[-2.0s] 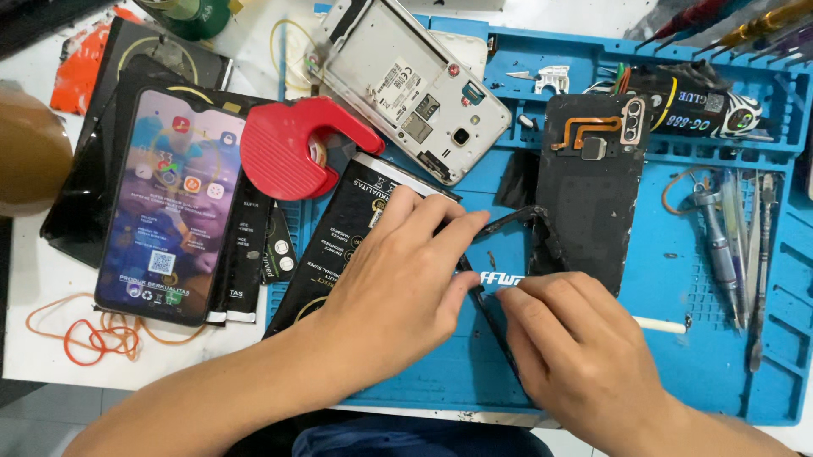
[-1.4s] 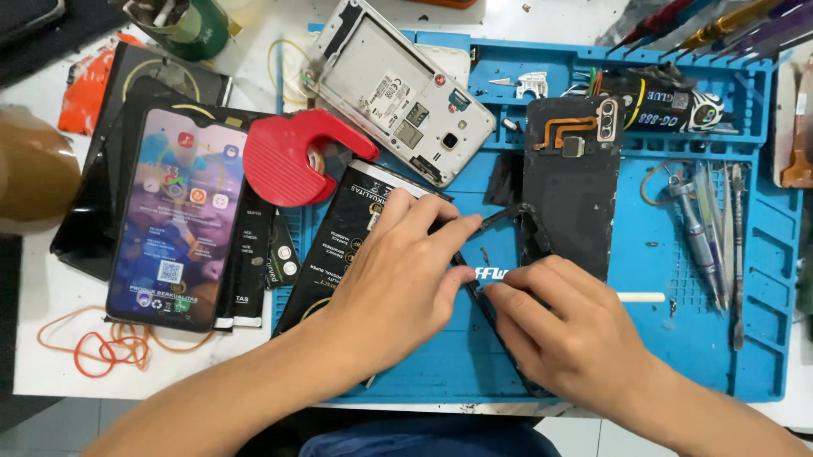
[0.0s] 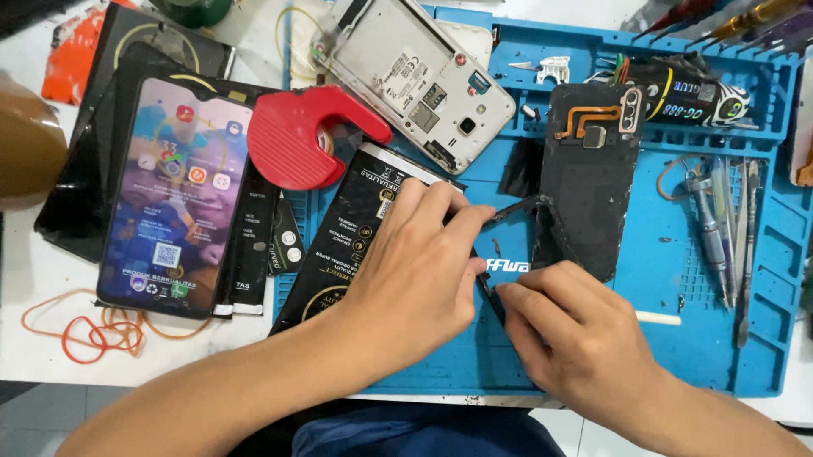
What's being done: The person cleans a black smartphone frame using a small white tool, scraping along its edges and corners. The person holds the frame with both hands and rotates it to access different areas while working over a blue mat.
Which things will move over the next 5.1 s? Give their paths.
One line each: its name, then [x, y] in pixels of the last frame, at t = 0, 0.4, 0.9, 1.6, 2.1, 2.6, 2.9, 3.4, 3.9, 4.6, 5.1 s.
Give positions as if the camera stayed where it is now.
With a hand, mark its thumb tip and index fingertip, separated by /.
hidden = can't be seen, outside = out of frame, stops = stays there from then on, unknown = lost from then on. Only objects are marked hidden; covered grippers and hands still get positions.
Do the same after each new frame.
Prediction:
black smartphone frame: [549, 294] [548, 294] [547, 293] [565, 297] [581, 292] [599, 234] [603, 235] [602, 230] [576, 241] [578, 232] [582, 228]
small white scraping tool: [643, 316] [650, 319] [666, 319] hidden hidden hidden hidden hidden hidden hidden hidden
left hand: [476, 263]/[489, 213] [478, 263]/[489, 212] [481, 264]/[489, 209] [497, 268]/[497, 278] [538, 296]/[516, 295] [531, 279]/[535, 261] [521, 265]/[521, 251] [529, 247]/[478, 257] [521, 240]/[504, 266] [505, 237]/[509, 258] [484, 206]/[444, 254]
right hand: [506, 302]/[503, 289] [508, 312]/[507, 301] [523, 317]/[516, 302] [642, 215]/[662, 220] [601, 280]/[599, 249] [678, 237]/[644, 204] [689, 231]/[656, 191] [685, 222]/[664, 188] [643, 255]/[617, 208] [646, 227]/[620, 189] [655, 225]/[629, 190]

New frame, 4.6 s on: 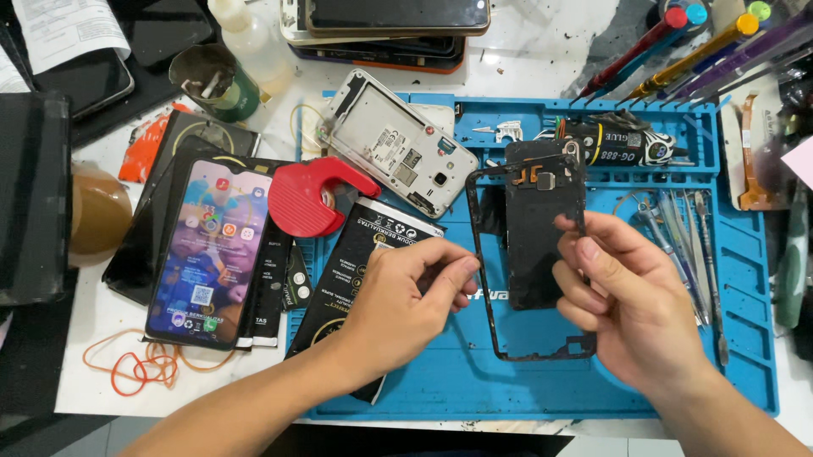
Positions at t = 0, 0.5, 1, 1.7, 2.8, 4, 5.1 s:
black smartphone frame: [531, 258] [536, 254] [517, 275] [536, 264] [507, 270] [493, 268] [487, 273]
small white scraping tool: hidden hidden [651, 285] hidden hidden [600, 258] [600, 277]
left hand: [471, 264]/[478, 283] [448, 240]/[420, 281] [472, 259]/[462, 276] [494, 274]/[475, 274] [466, 245]/[464, 186] [459, 232]/[463, 181] [451, 233]/[457, 192]
right hand: [586, 250]/[562, 221] [592, 248]/[569, 221] [567, 290]/[548, 250] [593, 267]/[570, 234] [610, 238]/[612, 238] [480, 263]/[483, 270] [482, 290]/[477, 290]

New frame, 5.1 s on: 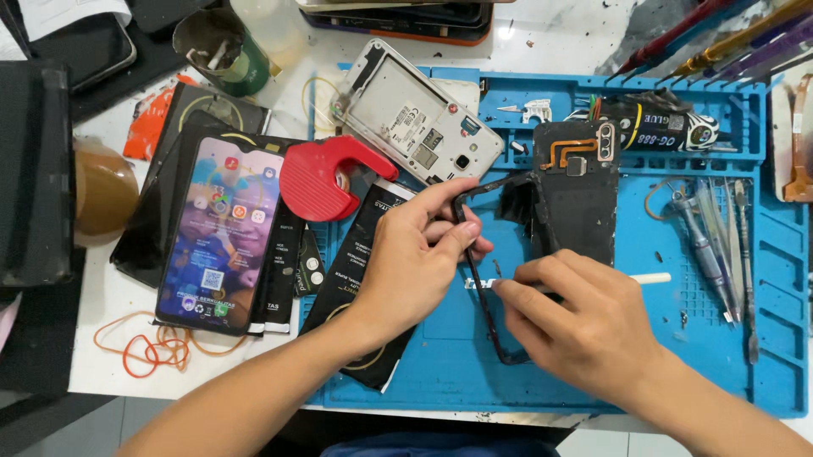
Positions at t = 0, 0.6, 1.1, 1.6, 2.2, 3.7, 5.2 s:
black smartphone frame: [511, 268] [509, 264] [512, 264] [510, 265] [510, 265] [514, 228] [505, 236]
small white scraping tool: [640, 279] [647, 271] [638, 271] [636, 274] [636, 274] [671, 297] hidden
left hand: [474, 225]/[481, 182] [473, 222]/[479, 179] [475, 222]/[483, 176] [472, 224]/[482, 181] [474, 224]/[481, 182] [464, 204]/[460, 165] [474, 249]/[452, 218]
right hand: [506, 287]/[501, 286] [517, 281]/[510, 282] [508, 276]/[502, 278] [508, 274]/[501, 275] [510, 278]/[501, 281] [542, 287]/[516, 284] [503, 310]/[499, 293]

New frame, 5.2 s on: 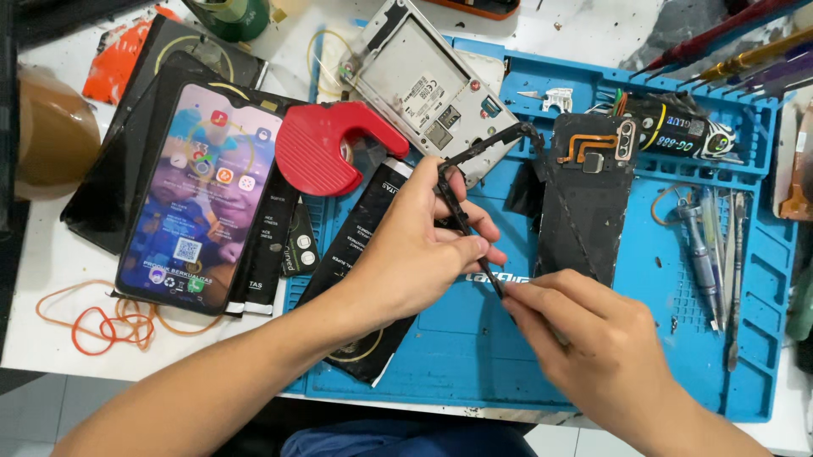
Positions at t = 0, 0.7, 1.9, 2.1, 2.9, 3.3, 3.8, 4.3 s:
right hand: [509, 306]/[507, 288] [511, 305]/[507, 285] [518, 292]/[504, 273] [551, 279]/[537, 264] [506, 297]/[502, 276] [507, 291]/[501, 263] [527, 284]/[506, 257] [533, 296]/[511, 268]

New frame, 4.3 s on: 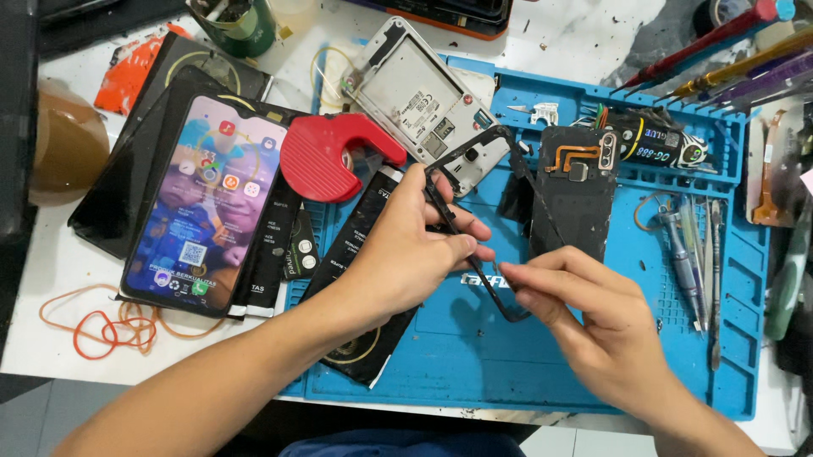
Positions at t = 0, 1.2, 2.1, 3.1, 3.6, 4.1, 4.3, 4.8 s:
black smartphone frame: [506, 222] [506, 224] [519, 234] [527, 246] [541, 251] [530, 238] [545, 236] [529, 262]
left hand: [471, 236]/[450, 204] [473, 242]/[452, 208] [490, 257]/[469, 222] [491, 252]/[479, 224] [498, 215]/[496, 178] [473, 186]/[472, 153] [474, 190]/[483, 165] [459, 218]/[466, 202]
right hand: [524, 296]/[503, 269] [517, 285]/[508, 274] [499, 291]/[514, 285] [553, 289]/[561, 308] [589, 248]/[593, 217] [578, 271]/[583, 246] [595, 270]/[606, 241] [580, 309]/[583, 273]

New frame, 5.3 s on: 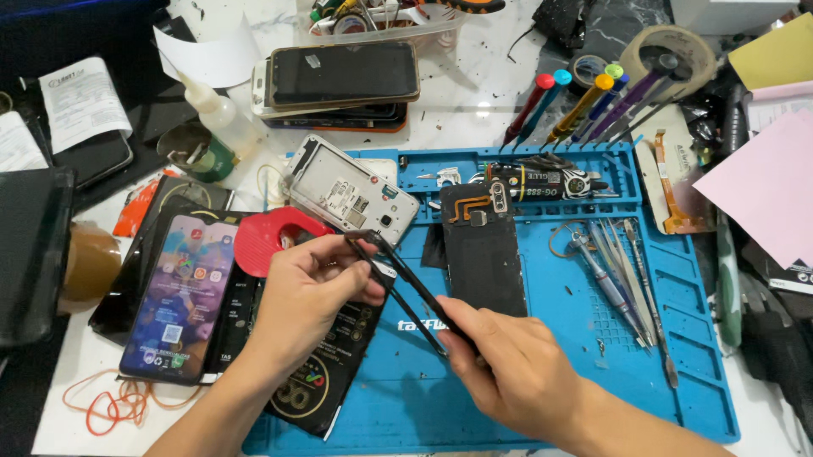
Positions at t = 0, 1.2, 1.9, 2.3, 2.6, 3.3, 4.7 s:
black smartphone frame: [417, 302] [431, 280] [455, 292] [488, 287] [475, 287] [476, 302] [476, 302]
small white scraping tool: hidden hidden hidden hidden hidden [560, 321] [551, 341]
left hand: [369, 264]/[377, 252] [357, 267]/[382, 257] [389, 277]/[395, 242] [414, 301]/[398, 288] [415, 309]/[414, 249] [412, 314]/[416, 242] [406, 329]/[422, 246]
right hand: [446, 338]/[441, 302] [480, 300]/[476, 267] [501, 283]/[512, 228] [583, 267]/[593, 190] [549, 300]/[537, 269] [452, 336]/[447, 328] [444, 340]/[445, 334]

